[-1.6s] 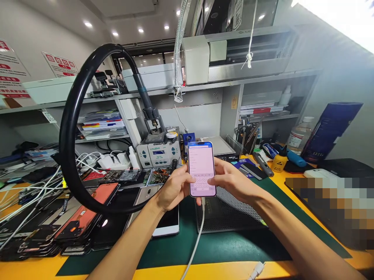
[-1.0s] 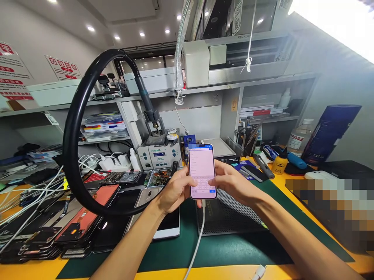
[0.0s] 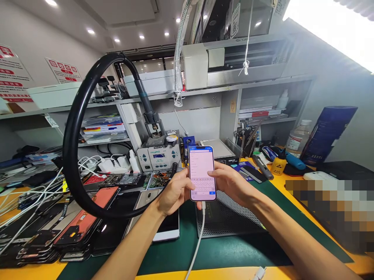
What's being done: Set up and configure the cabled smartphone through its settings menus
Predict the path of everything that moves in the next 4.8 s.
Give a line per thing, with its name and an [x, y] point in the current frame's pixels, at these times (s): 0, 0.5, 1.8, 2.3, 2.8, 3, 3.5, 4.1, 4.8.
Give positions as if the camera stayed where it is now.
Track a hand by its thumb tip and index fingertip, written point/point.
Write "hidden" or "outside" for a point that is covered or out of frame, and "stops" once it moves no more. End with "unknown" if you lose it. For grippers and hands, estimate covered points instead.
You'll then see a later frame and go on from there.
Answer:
right hand: [208, 173]/[196, 167] [208, 171]/[196, 166] [208, 169]/[197, 166] [209, 168]/[196, 166] [210, 164]/[196, 168] [211, 163]/[197, 169] [211, 163]/[196, 168] [210, 163]/[196, 169] [215, 153]/[198, 165]

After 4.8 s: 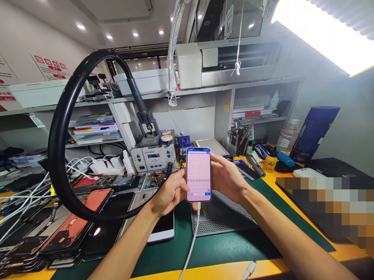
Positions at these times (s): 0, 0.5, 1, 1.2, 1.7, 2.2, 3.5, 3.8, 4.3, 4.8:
left hand: [192, 188]/[200, 175] [187, 184]/[198, 169] [187, 184]/[199, 170] [186, 185]/[198, 170] [187, 185]/[199, 169] [185, 182]/[198, 171] stops
right hand: [209, 152]/[192, 165] [209, 194]/[191, 169] [210, 194]/[191, 167] [209, 194]/[191, 169] [207, 192]/[190, 168] [207, 192]/[190, 168] [201, 166]/[191, 167] [202, 186]/[190, 169] [203, 162]/[190, 168] [200, 177]/[191, 168]

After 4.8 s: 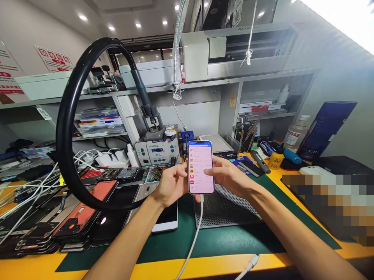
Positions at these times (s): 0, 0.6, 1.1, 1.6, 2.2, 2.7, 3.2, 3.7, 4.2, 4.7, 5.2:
left hand: [188, 174]/[202, 166] [188, 174]/[204, 163] [188, 174]/[204, 163] [188, 174]/[203, 162] [188, 174]/[204, 162] [188, 175]/[204, 161] [189, 176]/[204, 164] [189, 176]/[204, 167] [191, 179]/[206, 167] stops
right hand: [204, 171]/[195, 163] [207, 155]/[194, 162] [204, 174]/[196, 163] [207, 157]/[194, 163] [205, 162]/[196, 162] [208, 155]/[196, 164] [208, 162]/[195, 163] [208, 177]/[198, 165] [210, 151]/[195, 163] [210, 150]/[198, 161] [213, 148]/[197, 161]

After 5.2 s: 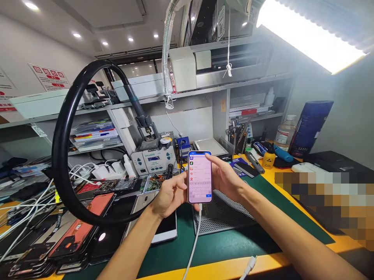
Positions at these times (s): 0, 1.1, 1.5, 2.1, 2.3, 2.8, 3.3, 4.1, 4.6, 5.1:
smartphone with white cable plugged in: [200, 177] [200, 177] [200, 177] [201, 177] [201, 177] [194, 172] stops
left hand: [187, 186]/[201, 176] [189, 187]/[202, 177] [192, 191]/[202, 176] [194, 192]/[204, 179] [195, 193]/[203, 179] [193, 192]/[199, 169] [194, 192]/[199, 169] [190, 184]/[198, 166] stops
right hand: [205, 154]/[191, 168] [205, 155]/[191, 167] [203, 156]/[191, 168] [205, 156]/[193, 168] [203, 156]/[191, 168] [204, 189]/[189, 167] [199, 187]/[191, 166] [202, 187]/[190, 167] [206, 190]/[190, 167] [209, 192]/[190, 167]

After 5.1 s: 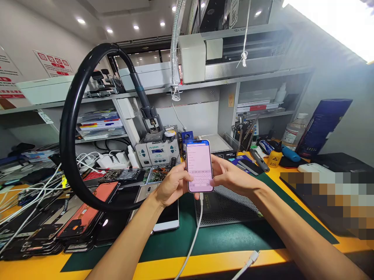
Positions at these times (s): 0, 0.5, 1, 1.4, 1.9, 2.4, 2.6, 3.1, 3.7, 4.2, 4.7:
left hand: [195, 178]/[202, 162] [195, 179]/[203, 163] [194, 180]/[203, 163] [194, 181]/[203, 163] [194, 181]/[203, 163] [194, 182]/[204, 163] [194, 182]/[203, 163] [193, 182]/[203, 161] [193, 182]/[203, 162] [195, 186]/[204, 164] [196, 184]/[204, 164]

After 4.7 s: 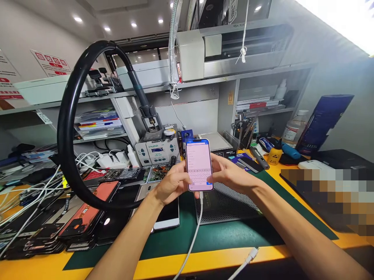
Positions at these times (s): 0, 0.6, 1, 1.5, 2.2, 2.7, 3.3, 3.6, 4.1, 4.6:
left hand: [195, 182]/[204, 162] [199, 184]/[204, 163] [200, 184]/[205, 163] [198, 183]/[205, 163] [198, 180]/[204, 162] [195, 172]/[204, 159] [187, 172]/[200, 158] [185, 169]/[200, 156] stops

